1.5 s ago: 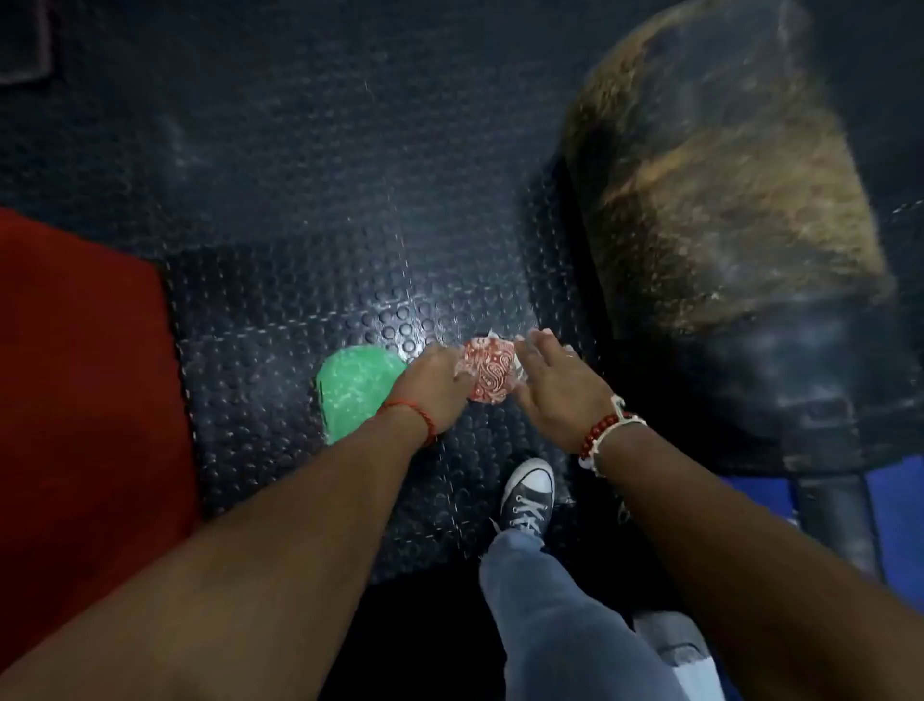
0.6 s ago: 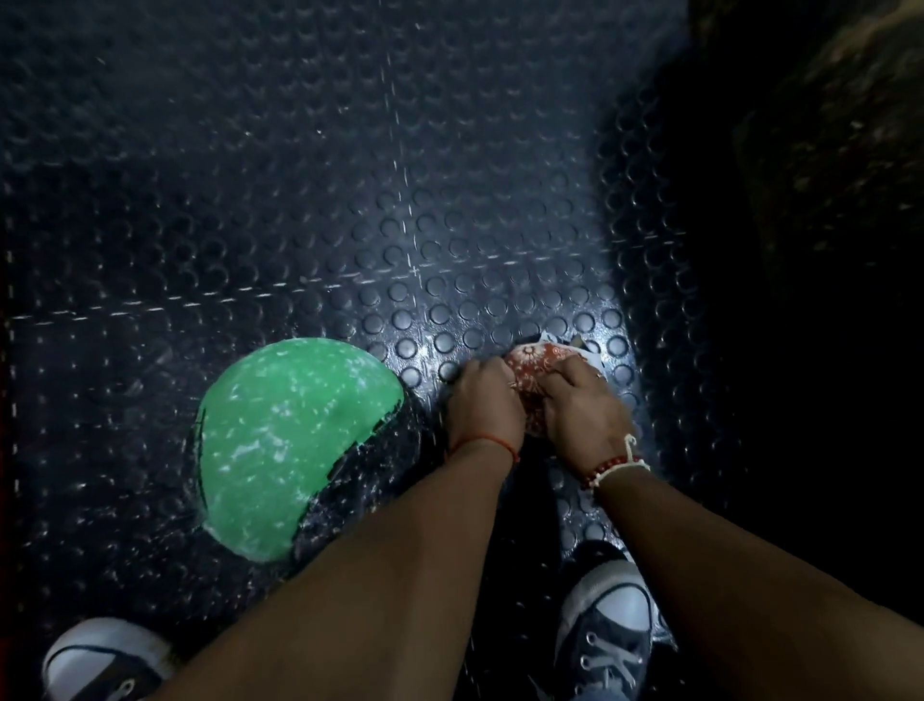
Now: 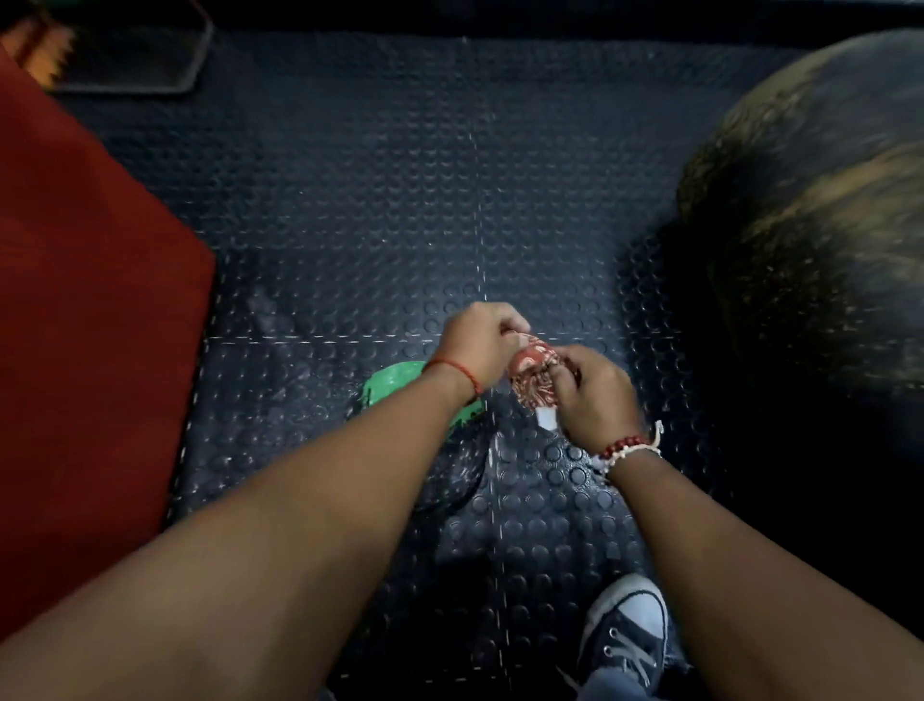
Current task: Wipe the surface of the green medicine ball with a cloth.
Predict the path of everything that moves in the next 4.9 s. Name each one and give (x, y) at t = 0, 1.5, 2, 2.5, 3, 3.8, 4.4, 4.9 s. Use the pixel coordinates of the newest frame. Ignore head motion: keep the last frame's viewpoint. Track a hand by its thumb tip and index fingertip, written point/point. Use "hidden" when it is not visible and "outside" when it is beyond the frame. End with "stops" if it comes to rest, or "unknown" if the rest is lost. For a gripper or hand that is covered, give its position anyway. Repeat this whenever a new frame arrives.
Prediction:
red and white patterned cloth: (534, 379) (462, 384) (476, 390) (469, 381) (467, 384) (453, 408) (428, 398) (424, 389)
green and black medicine ball: (424, 429) (412, 432) (420, 436) (418, 434) (415, 438) (409, 440) (400, 436) (393, 430)
left hand: (519, 341)/(528, 336) (390, 376)/(375, 357) (390, 378)/(378, 357) (391, 377)/(378, 356) (388, 383)/(378, 359) (379, 379)/(381, 353) (374, 371)/(362, 362) (372, 372)/(369, 352)
right hand: (559, 365)/(548, 357) (477, 376)/(459, 378) (494, 381)/(477, 384) (484, 374)/(462, 384) (477, 371)/(465, 385) (471, 400)/(457, 390) (446, 386)/(450, 371) (434, 384)/(442, 359)

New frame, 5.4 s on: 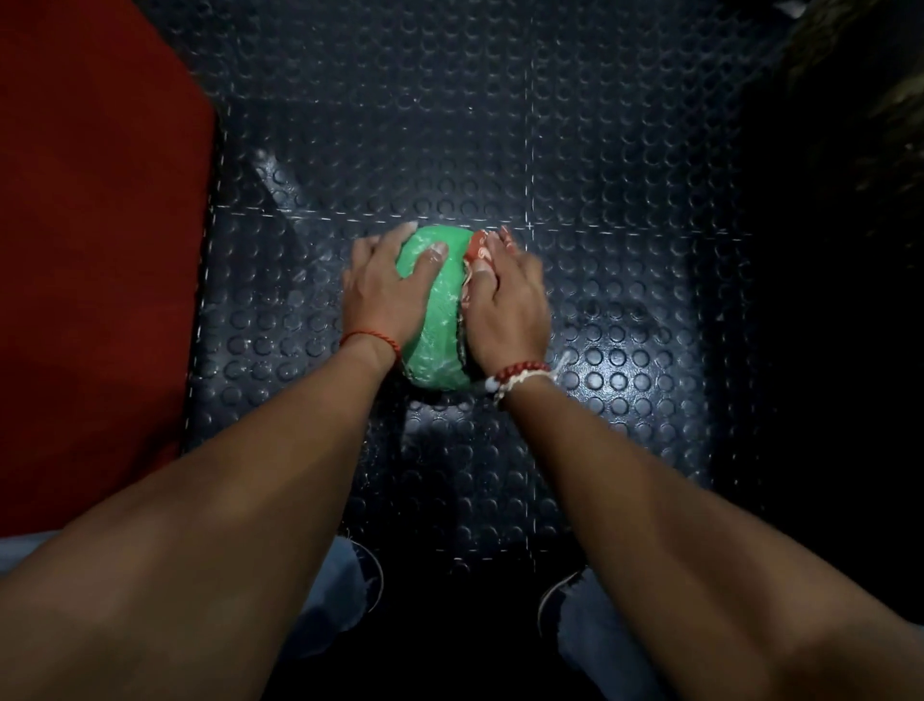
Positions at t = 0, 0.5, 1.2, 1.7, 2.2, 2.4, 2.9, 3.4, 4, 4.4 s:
red and white patterned cloth: (478, 254) (480, 246) (525, 258) (521, 245) (527, 258) (505, 248) (492, 243) (490, 241) (488, 238) (513, 242)
left hand: (436, 243)/(413, 224) (430, 231)/(401, 228) (442, 234)/(422, 220) (438, 231)/(423, 217) (436, 237)/(426, 220) (439, 236)/(429, 218) (433, 232)/(425, 216) (427, 227)/(426, 214) stops
right hand: (483, 257)/(488, 235) (487, 247)/(488, 225) (535, 252)/(520, 263) (530, 249)/(520, 245) (528, 256)/(507, 267) (502, 268)/(505, 240) (484, 268)/(485, 241) (482, 269)/(483, 238) (484, 267)/(481, 240) (512, 260)/(502, 249)

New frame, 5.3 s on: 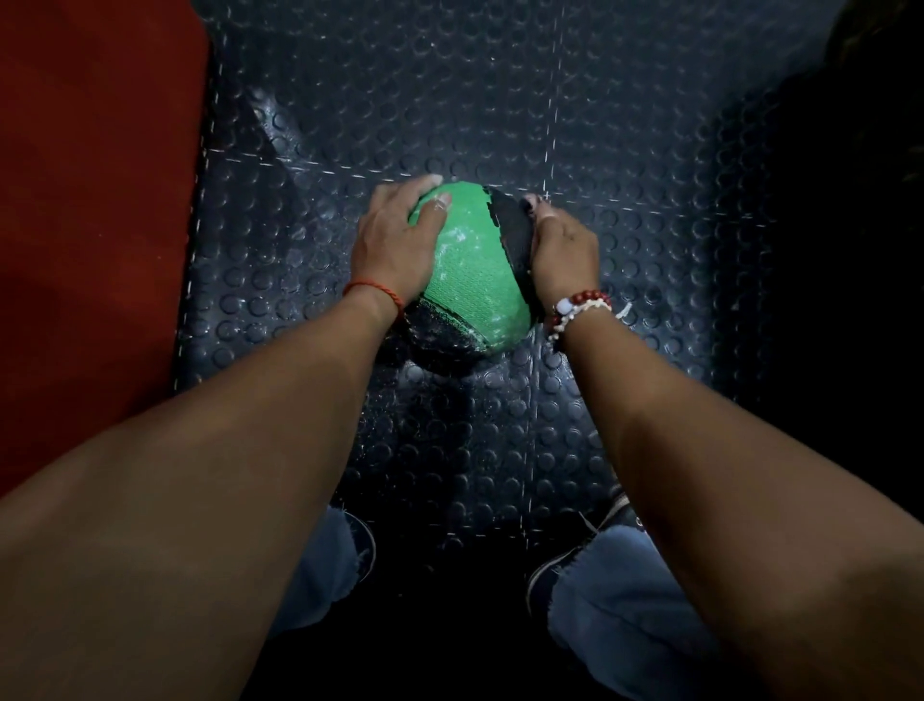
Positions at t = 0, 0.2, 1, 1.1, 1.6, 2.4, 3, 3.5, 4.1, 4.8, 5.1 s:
red and white patterned cloth: (539, 208) (539, 211) (513, 187) (526, 195) (503, 188) (540, 249) (528, 225) (526, 249) (526, 222) (495, 200) (527, 220)
green and black medicine ball: (468, 276) (465, 274) (466, 276) (467, 277) (458, 273) (453, 271) (442, 266) (443, 268) (440, 264) (435, 269) (444, 273)
left hand: (441, 195)/(442, 179) (444, 192)/(443, 178) (442, 195)/(441, 178) (446, 192)/(446, 177) (441, 190)/(443, 175) (401, 185)/(417, 170) (418, 178)/(401, 170) (419, 180)/(403, 175) (421, 177)/(405, 172) (420, 190)/(402, 174) (421, 189)/(403, 172)
right hand: (548, 205)/(526, 212) (542, 223)/(530, 221) (525, 185)/(510, 197) (536, 198)/(514, 217) (507, 204)/(499, 194) (545, 246)/(518, 262) (518, 250)/(505, 236) (531, 249)/(504, 257) (521, 230)/(509, 227) (482, 222)/(492, 184) (535, 217)/(503, 241)

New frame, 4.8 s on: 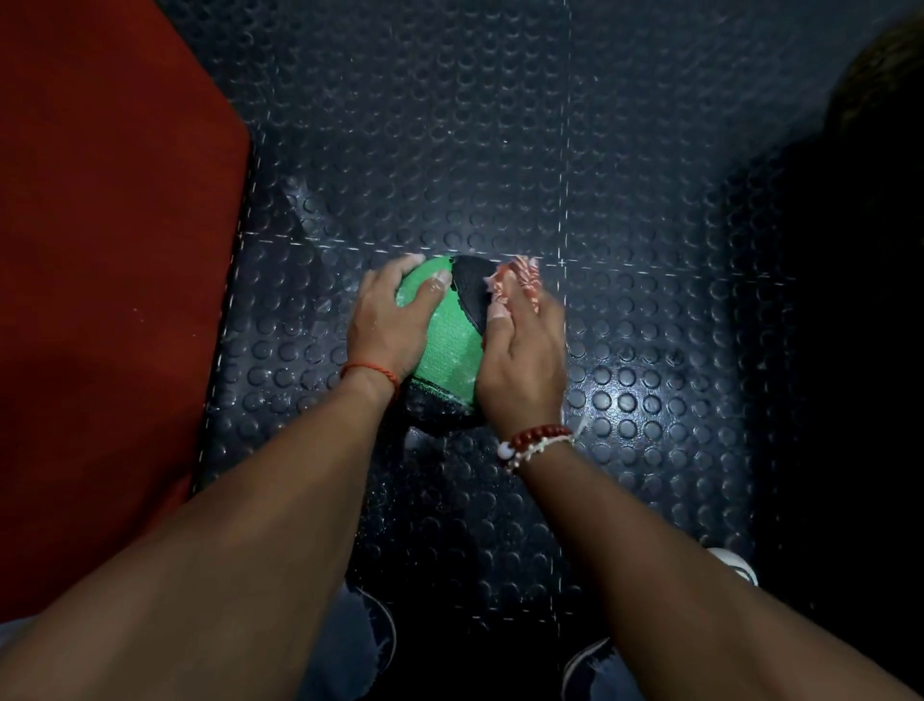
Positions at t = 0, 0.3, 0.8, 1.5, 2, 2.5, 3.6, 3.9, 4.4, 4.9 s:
red and white patterned cloth: (514, 280) (545, 293) (543, 299) (541, 290) (528, 272) (508, 258) (509, 284) (503, 304) (491, 278) (500, 279)
green and black medicine ball: (456, 343) (465, 347) (465, 348) (462, 344) (462, 345) (465, 344) (446, 357) (433, 357) (435, 357) (443, 358)
left hand: (441, 271)/(423, 254) (442, 270)/(424, 253) (442, 272)/(426, 253) (443, 270)/(430, 251) (443, 268)/(432, 251) (445, 271)/(436, 250) (410, 286)/(415, 267) (408, 285)/(408, 270) (413, 283)/(419, 268) (416, 282)/(425, 267)
right hand: (502, 301)/(510, 264) (553, 291)/(522, 313) (554, 294)/(525, 315) (531, 293)/(528, 276) (533, 265)/(513, 274) (512, 254)/(501, 249) (508, 297)/(500, 278) (496, 316)/(488, 292) (479, 290)/(474, 281) (487, 284)/(472, 305)

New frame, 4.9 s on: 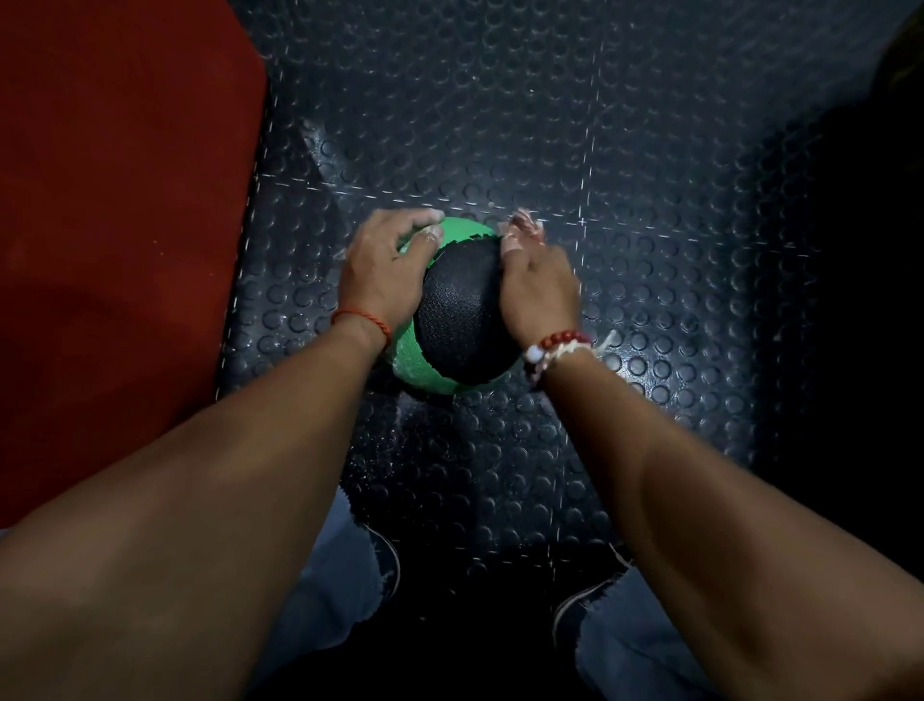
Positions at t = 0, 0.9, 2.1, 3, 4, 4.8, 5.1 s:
red and white patterned cloth: (521, 228) (519, 234) (511, 241) (507, 260) (496, 253) (480, 217) (501, 259)
green and black medicine ball: (459, 306) (454, 306) (443, 301) (423, 299) stops
left hand: (436, 227)/(446, 211) (429, 224)/(434, 212) (429, 215)/(413, 225) (381, 226)/(366, 217) (370, 229)/(372, 211) (385, 224)/(385, 209) (384, 224)/(385, 210)
right hand: (508, 232)/(491, 255) (515, 225)/(496, 258) (507, 255)/(499, 239) (514, 262)/(502, 256) (483, 272)/(487, 244) (484, 237)/(473, 218) (501, 270)/(485, 265)

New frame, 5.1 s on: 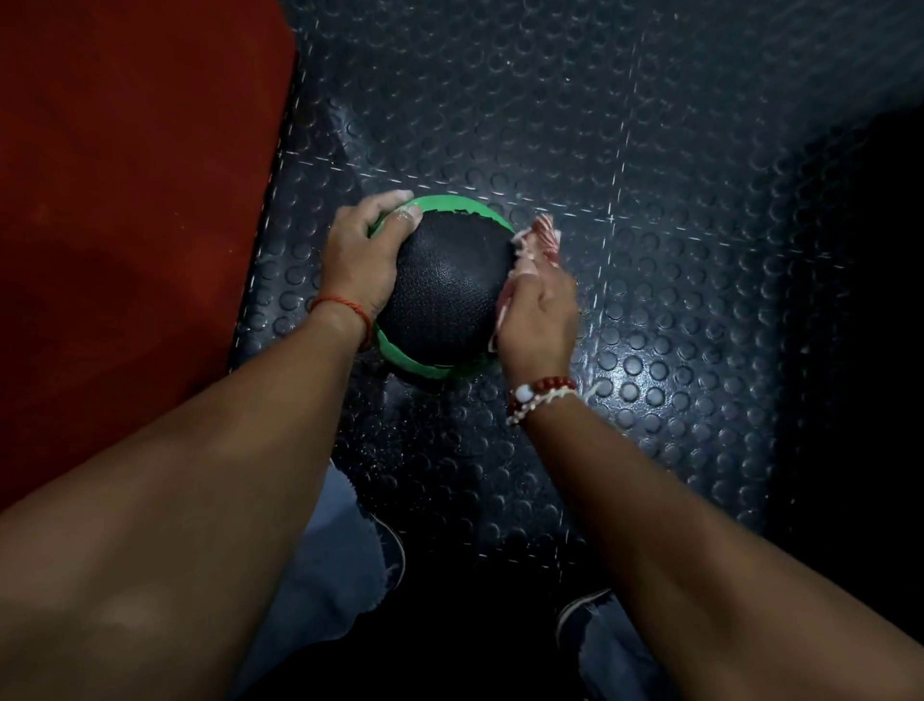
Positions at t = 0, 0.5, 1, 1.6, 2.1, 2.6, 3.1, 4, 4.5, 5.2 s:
red and white patterned cloth: (531, 252) (531, 247) (536, 244) (531, 230) (530, 233) (529, 221) (527, 228) (525, 264) (539, 261) (547, 254)
green and black medicine ball: (442, 288) (442, 286) (442, 287) (441, 286) (445, 285) (442, 283) (439, 280) (439, 280) (454, 281) (465, 277)
left hand: (413, 209)/(414, 194) (413, 205)/(412, 190) (412, 207)/(412, 189) (410, 207)/(413, 195) (415, 209)/(417, 193) (412, 208)/(414, 192) (408, 204)/(413, 194) (394, 209)/(401, 195) (421, 201)/(423, 191) (451, 183)/(442, 186)
right hand: (530, 263)/(513, 257) (526, 259)/(513, 251) (533, 250)/(502, 261) (528, 235)/(505, 241) (527, 228)/(525, 220) (526, 232)/(514, 225) (523, 239)/(525, 219) (519, 271)/(526, 253) (550, 254)/(531, 252) (552, 257)/(544, 242)

